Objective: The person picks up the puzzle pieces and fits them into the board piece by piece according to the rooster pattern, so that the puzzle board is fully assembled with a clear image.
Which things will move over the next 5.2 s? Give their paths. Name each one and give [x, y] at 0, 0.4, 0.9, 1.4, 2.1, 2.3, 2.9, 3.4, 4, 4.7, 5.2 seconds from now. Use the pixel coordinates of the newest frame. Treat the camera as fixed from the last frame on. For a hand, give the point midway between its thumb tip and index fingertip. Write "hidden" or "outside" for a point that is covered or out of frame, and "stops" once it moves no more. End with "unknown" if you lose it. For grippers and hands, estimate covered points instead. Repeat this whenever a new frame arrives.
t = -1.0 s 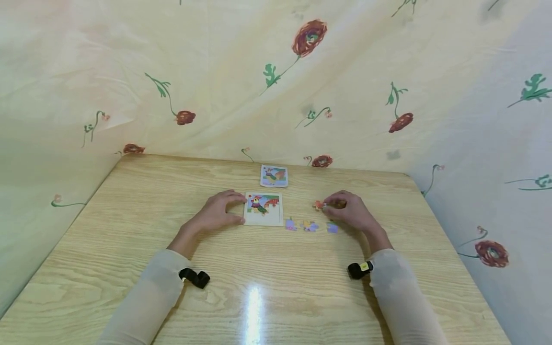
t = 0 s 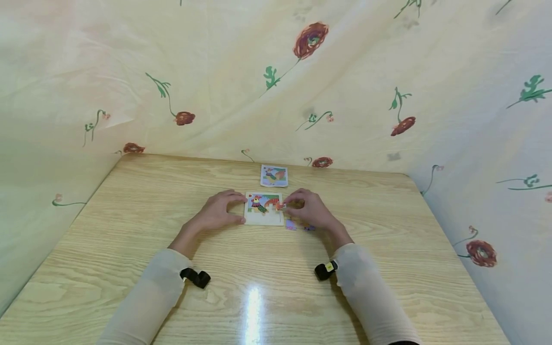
right hand: [293, 208] [286, 208] [287, 208] [287, 208] [285, 207] [284, 207] [282, 209] [285, 210] [303, 220] [303, 228] [303, 227]

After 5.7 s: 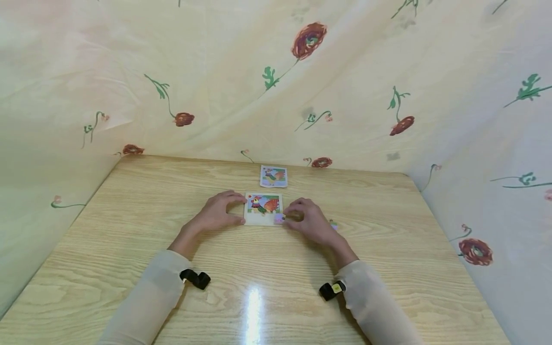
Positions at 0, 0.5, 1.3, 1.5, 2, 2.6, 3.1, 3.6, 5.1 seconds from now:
purple corner puzzle piece: [279, 218] [260, 215] [252, 217] stops
right hand: [292, 220] [273, 215] [264, 217] [264, 218] [263, 216] [261, 215] [261, 216] [261, 217] [322, 229]

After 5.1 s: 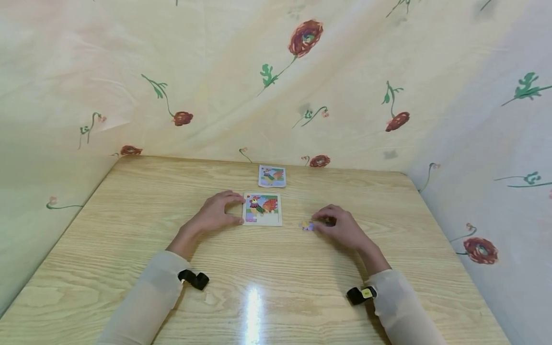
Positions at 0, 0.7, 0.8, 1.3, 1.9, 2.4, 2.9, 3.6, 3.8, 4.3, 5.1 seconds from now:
yellow and purple puzzle piece: [308, 226] [308, 225] [308, 225] [290, 219] [267, 216] [262, 216] stops
right hand: [321, 223] [320, 226] [320, 226] [303, 220] [282, 216] [275, 218] [275, 218] [270, 217] [270, 217] [270, 219] [292, 214]

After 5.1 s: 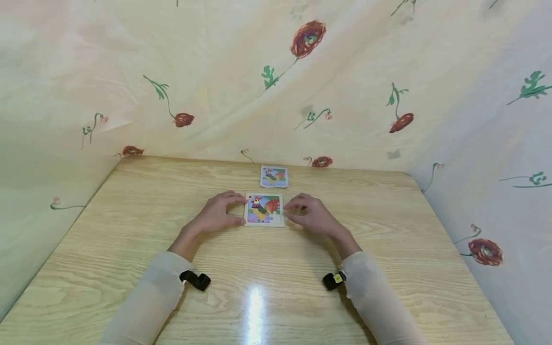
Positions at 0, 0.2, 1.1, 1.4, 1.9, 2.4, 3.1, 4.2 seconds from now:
green and purple puzzle piece: hidden hidden [333, 227] [333, 227] [306, 221] [282, 217] [275, 216] [273, 218]
right hand: [295, 213] [314, 217] [345, 227] [344, 228] [317, 222] [294, 218] [287, 219] [283, 218]

